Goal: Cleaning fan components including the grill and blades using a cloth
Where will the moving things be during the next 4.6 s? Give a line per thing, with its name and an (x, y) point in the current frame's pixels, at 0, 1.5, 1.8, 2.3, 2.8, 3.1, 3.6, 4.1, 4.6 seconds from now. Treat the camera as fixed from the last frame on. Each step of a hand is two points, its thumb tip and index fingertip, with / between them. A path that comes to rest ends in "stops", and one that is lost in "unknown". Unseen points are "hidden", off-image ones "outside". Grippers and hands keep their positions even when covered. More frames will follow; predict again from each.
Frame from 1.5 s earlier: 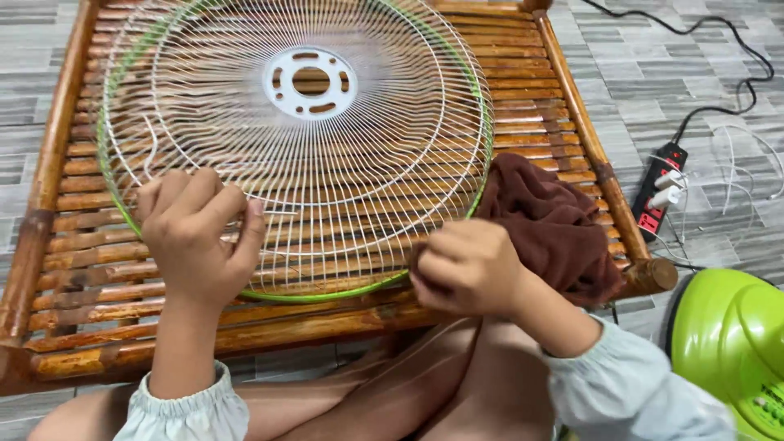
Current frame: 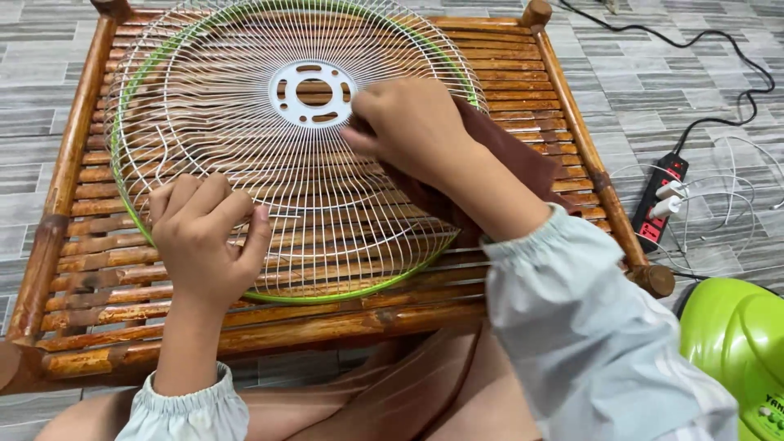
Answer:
round white wire fan grill with green rim: (306, 120) (304, 113) (303, 115) (302, 117) (300, 114) (305, 116) (316, 125) (320, 129) (313, 131)
brown cloth: (508, 165) (532, 207) (521, 194) (525, 195) (547, 212) (522, 186) (567, 221) (547, 209) (531, 201)
left hand: (262, 203)/(254, 216) (262, 201)/(254, 216) (262, 199)/(257, 212) (262, 201)/(254, 216) (260, 200)/(251, 220) (262, 202)/(253, 223) (255, 211)/(245, 226) (257, 198)/(227, 225) (256, 201)/(226, 228)
right hand: (348, 127)/(375, 122) (392, 173)/(409, 172) (368, 135)/(397, 137) (381, 140)/(408, 149) (426, 170)/(448, 172) (376, 134)/(400, 147) (464, 212)/(473, 204) (386, 194)/(401, 179) (373, 165)/(398, 158)

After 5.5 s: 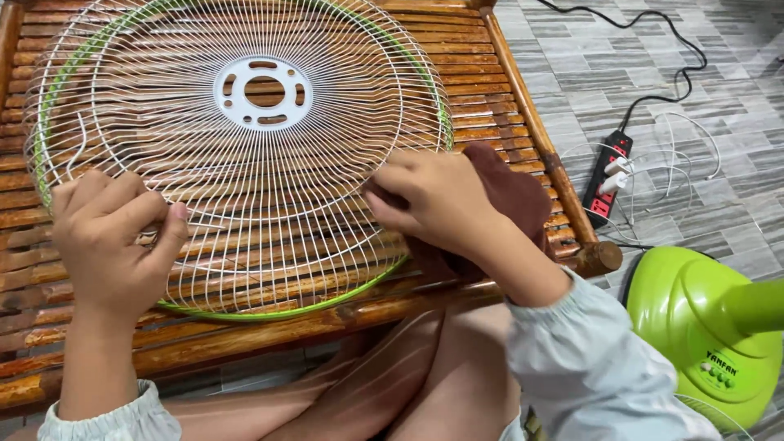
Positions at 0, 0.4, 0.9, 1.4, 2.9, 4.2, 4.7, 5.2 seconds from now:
round white wire fan grill with green rim: (254, 120) (250, 119) (248, 120) (248, 120) (249, 132) (251, 136) (249, 132) (254, 126)
brown cloth: (505, 206) (460, 206) (504, 201) (497, 201) (495, 207) (494, 207) (496, 206) (484, 199)
right hand: (370, 198)/(380, 186) (332, 136)/(351, 124) (379, 199)/(389, 186) (367, 177)/(378, 167) (373, 194)/(383, 187) (367, 196)/(380, 190) (376, 191)/(379, 183) (342, 152)/(364, 148)

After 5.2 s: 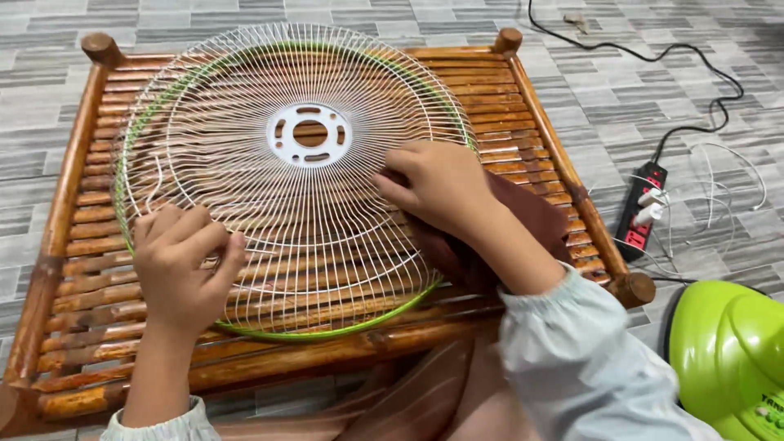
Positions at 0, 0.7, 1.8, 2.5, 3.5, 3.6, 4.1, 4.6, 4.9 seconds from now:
brown cloth: (517, 223) (527, 230) (509, 210) (511, 205) (514, 250) (520, 254) (530, 233) (513, 239) (512, 246)
left hand: (238, 229)/(231, 251) (228, 233)/(220, 257) (233, 232)/(223, 249) (240, 225)/(237, 249) (239, 226)/(236, 248) (240, 227)/(236, 246) (210, 229)/(199, 249) (217, 225)/(211, 244) (220, 227)/(209, 241)
right hand: (380, 179)/(400, 175) (413, 182)/(429, 181) (366, 165)/(389, 163) (378, 156)/(400, 161) (458, 173)/(475, 184) (473, 187)/(482, 187) (376, 208)/(386, 195) (379, 243)/(394, 243) (387, 296)/(410, 302)

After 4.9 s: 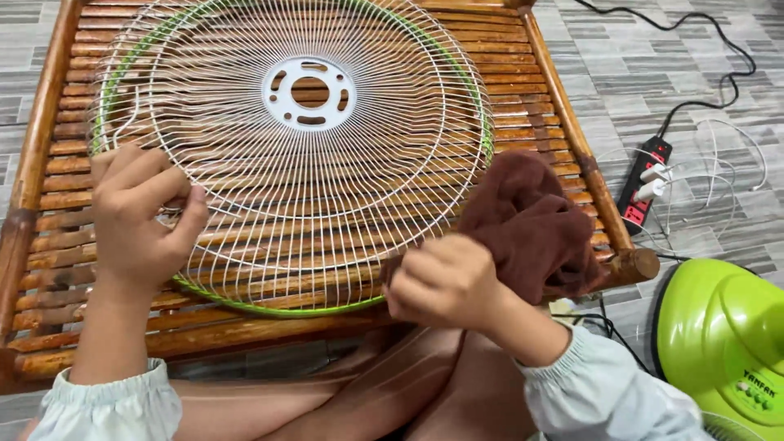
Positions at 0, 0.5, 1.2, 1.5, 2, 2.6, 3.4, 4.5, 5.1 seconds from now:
round white wire fan grill with green rim: (300, 119) (294, 114) (288, 110) (293, 107) (293, 102) (287, 101) (288, 103) (296, 105) (299, 114)
brown cloth: (527, 228) (524, 223) (525, 224) (540, 221) (534, 222) (527, 224) (518, 232) (545, 219) (556, 199)
left hand: (202, 190)/(190, 206) (199, 187)/(185, 215) (194, 188)/(179, 211) (202, 188)/(187, 197) (394, 215)/(354, 160) (310, 227)/(301, 176) (291, 210)/(304, 178) (301, 215)/(313, 187) (280, 226)/(297, 204)
right hand: (387, 275)/(412, 282) (361, 223)/(377, 235) (377, 275)/(401, 283) (396, 249)/(421, 251) (404, 249)/(423, 248) (377, 275)/(391, 279) (370, 234)/(392, 251) (387, 214)/(412, 211) (411, 134)/(436, 129)

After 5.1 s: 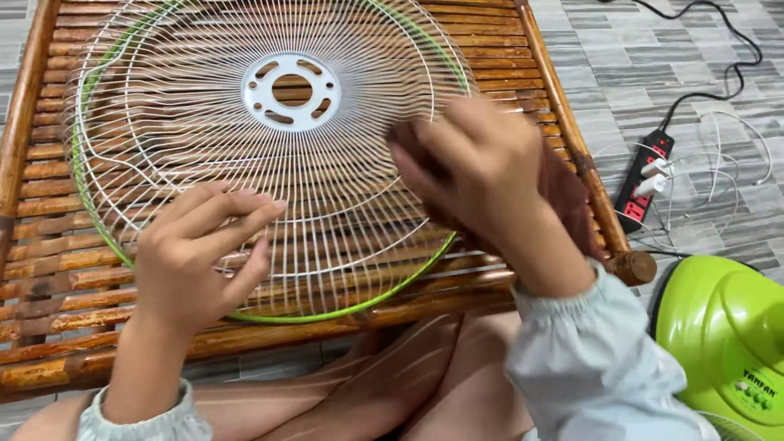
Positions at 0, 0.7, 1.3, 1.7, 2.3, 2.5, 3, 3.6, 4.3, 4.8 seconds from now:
brown cloth: (545, 202) (514, 192) (515, 209) (502, 191) (514, 217) (499, 203) (512, 235) (501, 244) (513, 240) (504, 203)
right hand: (396, 137)/(421, 132) (345, 199)/(364, 190) (376, 251)/(400, 247) (315, 160)/(345, 156) (339, 233)/(361, 231) (310, 167)/(330, 162) (347, 279)/(373, 282) (341, 281)/(363, 287) (367, 306)/(377, 309) (306, 157)/(329, 146)

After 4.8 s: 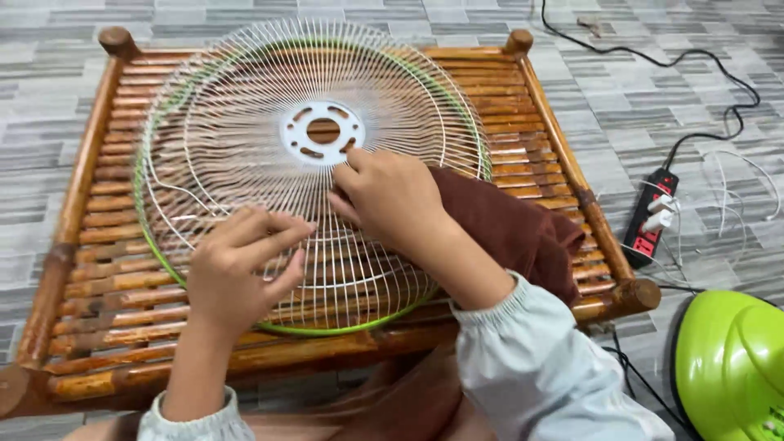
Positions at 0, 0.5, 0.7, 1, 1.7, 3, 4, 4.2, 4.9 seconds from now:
round white wire fan grill with green rim: (316, 156) (316, 165) (315, 167) (319, 171) (316, 162) (316, 156) (325, 161) (325, 159) (322, 154)
brown cloth: (508, 230) (524, 250) (518, 250) (536, 263) (529, 257) (537, 249) (537, 264) (528, 268) (520, 261)
right hand: (333, 189)/(354, 181) (354, 216)/(376, 206) (351, 210)/(374, 206) (388, 280)/(409, 274) (382, 253)/(400, 235) (398, 250)/(421, 240) (387, 248)/(412, 248) (391, 318)/(420, 317) (377, 297)/(405, 309)

